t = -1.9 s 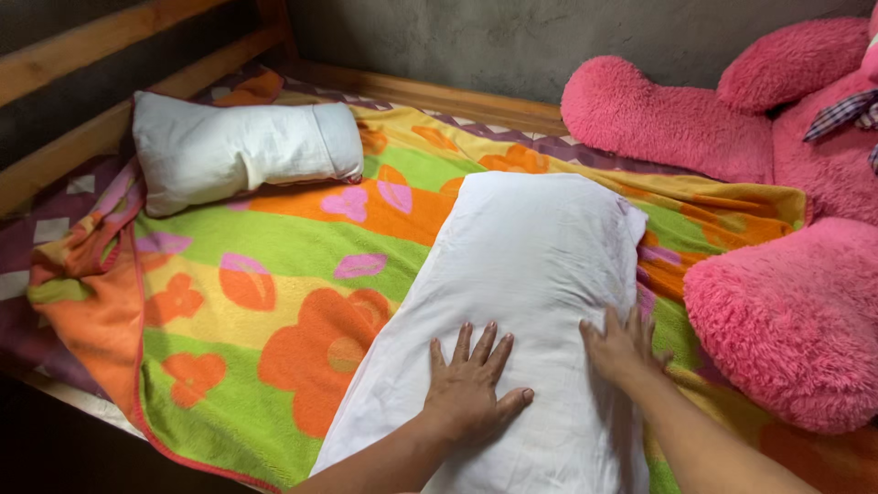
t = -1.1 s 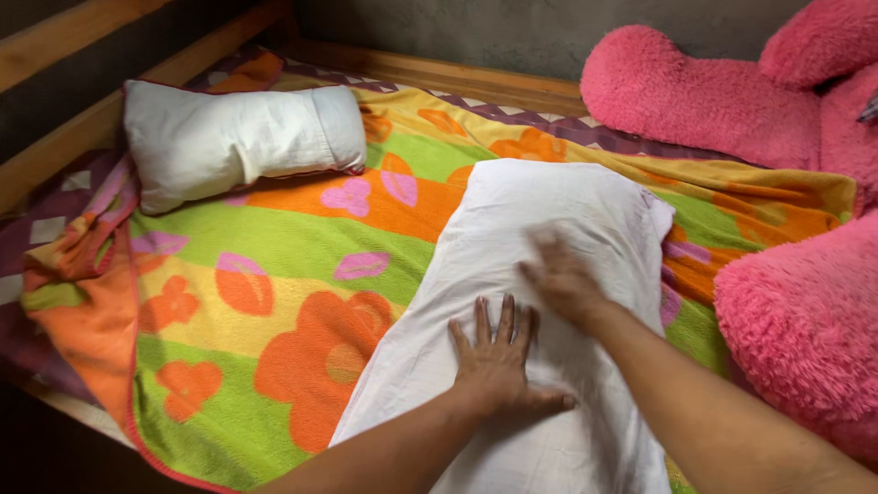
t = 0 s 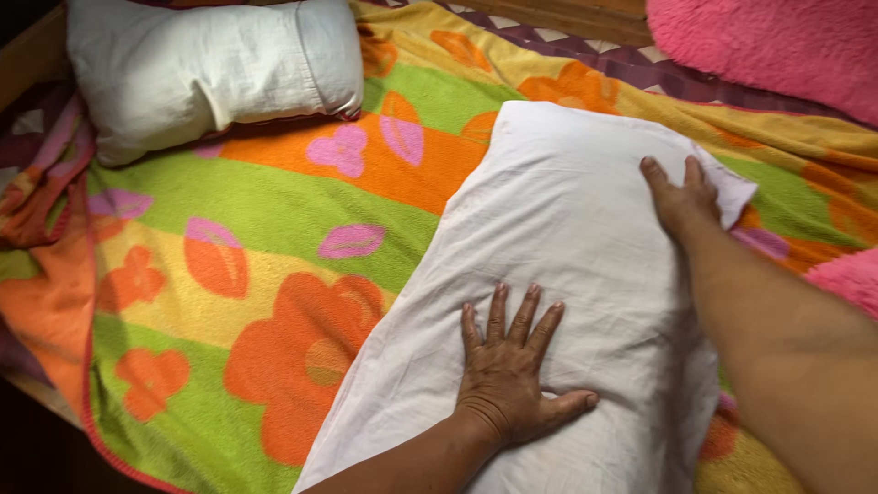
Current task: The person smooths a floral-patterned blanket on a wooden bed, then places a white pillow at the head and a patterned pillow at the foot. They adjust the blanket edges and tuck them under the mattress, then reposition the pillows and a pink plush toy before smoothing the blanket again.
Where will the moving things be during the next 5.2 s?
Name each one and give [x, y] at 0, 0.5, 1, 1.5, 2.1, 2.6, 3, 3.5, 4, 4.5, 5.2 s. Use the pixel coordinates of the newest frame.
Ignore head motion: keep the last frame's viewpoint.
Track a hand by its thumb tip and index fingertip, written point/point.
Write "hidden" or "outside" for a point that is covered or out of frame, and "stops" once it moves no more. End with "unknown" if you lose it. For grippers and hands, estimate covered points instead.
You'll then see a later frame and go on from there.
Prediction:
large white pillow: [549, 302] [549, 302] [549, 302] [549, 302] [501, 349] [538, 394] [566, 412] outside outside outside outside
left hand: [592, 404]/[555, 301] [588, 436]/[550, 315] outside/[467, 405] [387, 411]/[345, 362] [428, 376]/[379, 328] [484, 453]/[482, 439] [525, 485]/[535, 451] unknown
right hand: [641, 160]/[690, 154] [551, 354]/[587, 296] [539, 453]/[581, 390] outside/[620, 419] [596, 418]/[616, 400] [718, 492]/[691, 437] outside/[792, 464] unknown

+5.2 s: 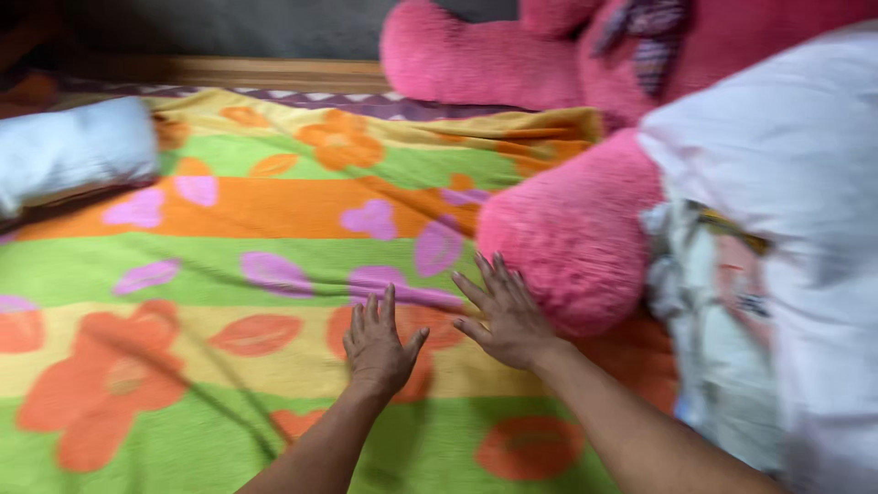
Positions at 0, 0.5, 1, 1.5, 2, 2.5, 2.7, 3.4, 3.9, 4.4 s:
striped floral blanket: [274, 261] [274, 261] [295, 262] [301, 263] [293, 269] [287, 271] [288, 269] [293, 247] [289, 261] [286, 255]
left hand: [426, 332]/[387, 285] [361, 367]/[331, 327] [350, 330]/[333, 322] [406, 194]/[389, 169] [420, 192]/[412, 163] [422, 189]/[407, 167] [422, 189]/[408, 168] [420, 194]/[398, 164] stops
right hand: [456, 324]/[455, 272] [427, 303]/[434, 269] [431, 227]/[459, 185] [469, 165]/[488, 143] [493, 142]/[497, 141] [512, 155]/[518, 145] [513, 142]/[525, 133] [440, 155]/[454, 135] [519, 141]/[559, 141] [434, 133]/[441, 139]

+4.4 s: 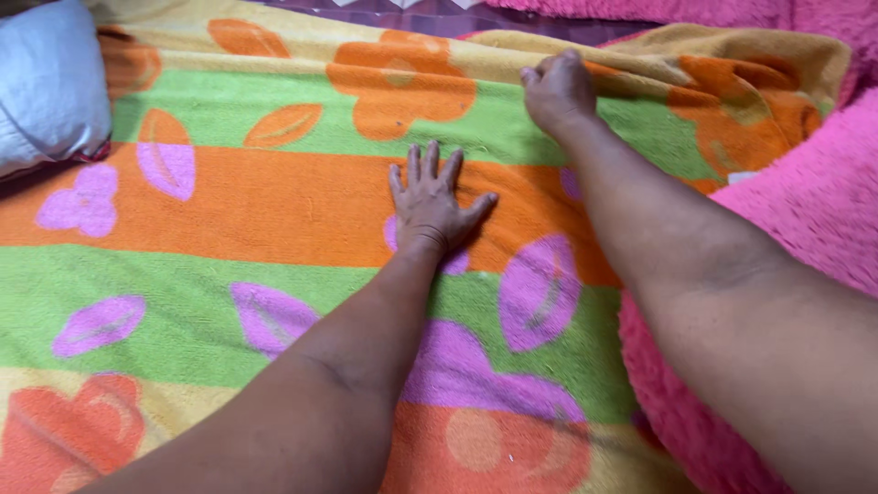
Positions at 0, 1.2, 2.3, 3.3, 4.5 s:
striped floral blanket: [295, 281] [307, 292] [308, 304] [176, 408] [47, 455]
left hand: [496, 198]/[457, 148] [507, 203]/[469, 152] [245, 405]/[178, 368] outside outside
right hand: [522, 73]/[531, 82] [534, 65]/[563, 26] [502, 243]/[537, 195] [371, 489]/[411, 418] outside

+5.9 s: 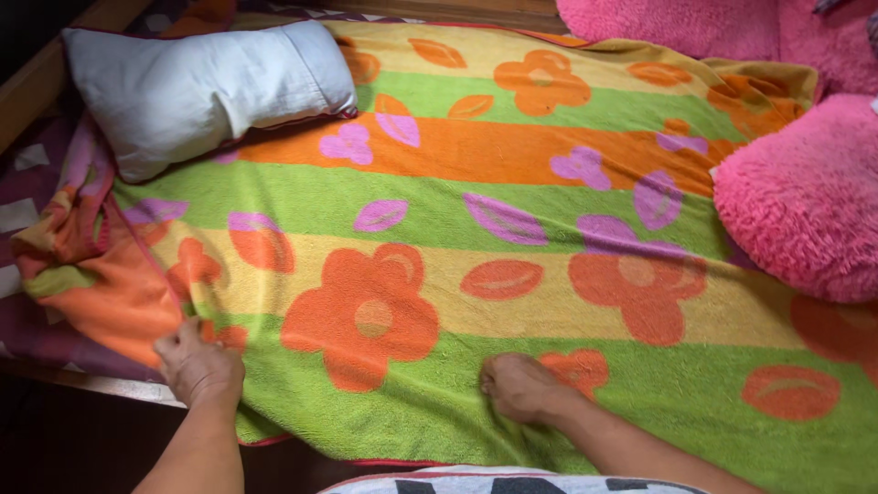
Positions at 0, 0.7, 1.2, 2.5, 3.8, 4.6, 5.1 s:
striped floral blanket: [501, 213] [493, 218] [469, 222] [372, 227] [392, 190] [402, 179] [389, 176]
left hand: [221, 344]/[198, 319] [198, 331]/[147, 307] [219, 334]/[183, 299] [158, 275]/[116, 260] [170, 285]/[132, 253] [154, 290]/[130, 250] [148, 289]/[122, 247]
right hand: [487, 392]/[487, 394] [512, 349]/[512, 354] [342, 328]/[347, 272] [334, 336]/[288, 269] [281, 309]/[286, 257] [287, 305]/[291, 257] [294, 308]/[301, 259]

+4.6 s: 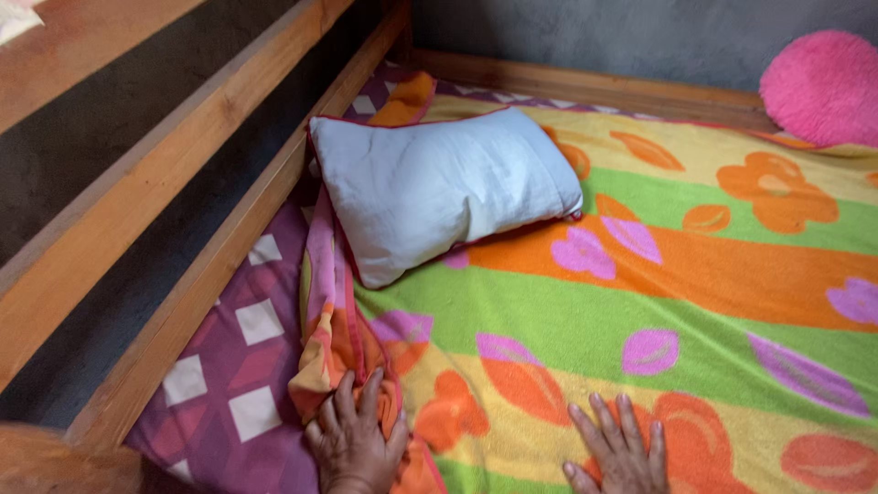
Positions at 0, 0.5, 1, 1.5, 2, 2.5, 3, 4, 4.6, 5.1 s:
small red-trimmed pillow with patterned back: [439, 185] [439, 185] [439, 185] [439, 185] [439, 185] [439, 185] [439, 185] [438, 185] [511, 280] [721, 318]
striped floral blanket: [700, 322] [688, 318] [704, 324] [692, 335] [672, 367] [638, 389] [702, 352] [722, 328] stops
left hand: [402, 422]/[372, 369] [400, 422]/[369, 367] [404, 424]/[378, 372] [371, 420]/[368, 385] outside/[167, 470] [153, 474]/[83, 471] [326, 437]/[263, 409] [421, 212]/[413, 227] [524, 357]/[520, 406] [535, 307]/[541, 315]
right hand: [566, 461]/[578, 407] [564, 461]/[572, 401] [569, 467]/[582, 418] outside/[501, 426] outside outside outside/[430, 473] [514, 441]/[499, 381] [576, 302]/[564, 292] [692, 265]/[672, 219]

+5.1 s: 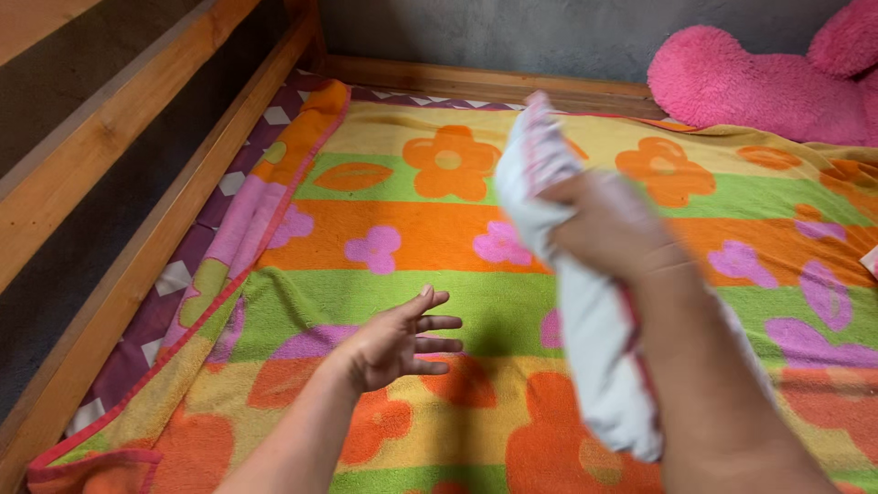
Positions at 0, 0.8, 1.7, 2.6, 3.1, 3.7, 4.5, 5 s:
small red-trimmed pillow with patterned back: [604, 288] [633, 334] [664, 294] stops
striped floral blanket: [514, 302] [469, 288] [456, 274] [489, 270] [479, 264] [467, 254] [418, 294] [431, 312]
left hand: [425, 287]/[443, 298] [325, 283]/[308, 269] [280, 250]/[252, 220] [250, 186]/[220, 178] [279, 192]/[238, 154] [331, 191]/[294, 161] [238, 320]/[189, 291] [213, 381]/[183, 349]
right hand: [551, 236]/[536, 197] [672, 257]/[727, 249] [389, 308]/[386, 271] [395, 301]/[414, 249] [397, 298]/[415, 248] [398, 296]/[416, 246] [396, 299]/[417, 249] [315, 390]/[307, 336]

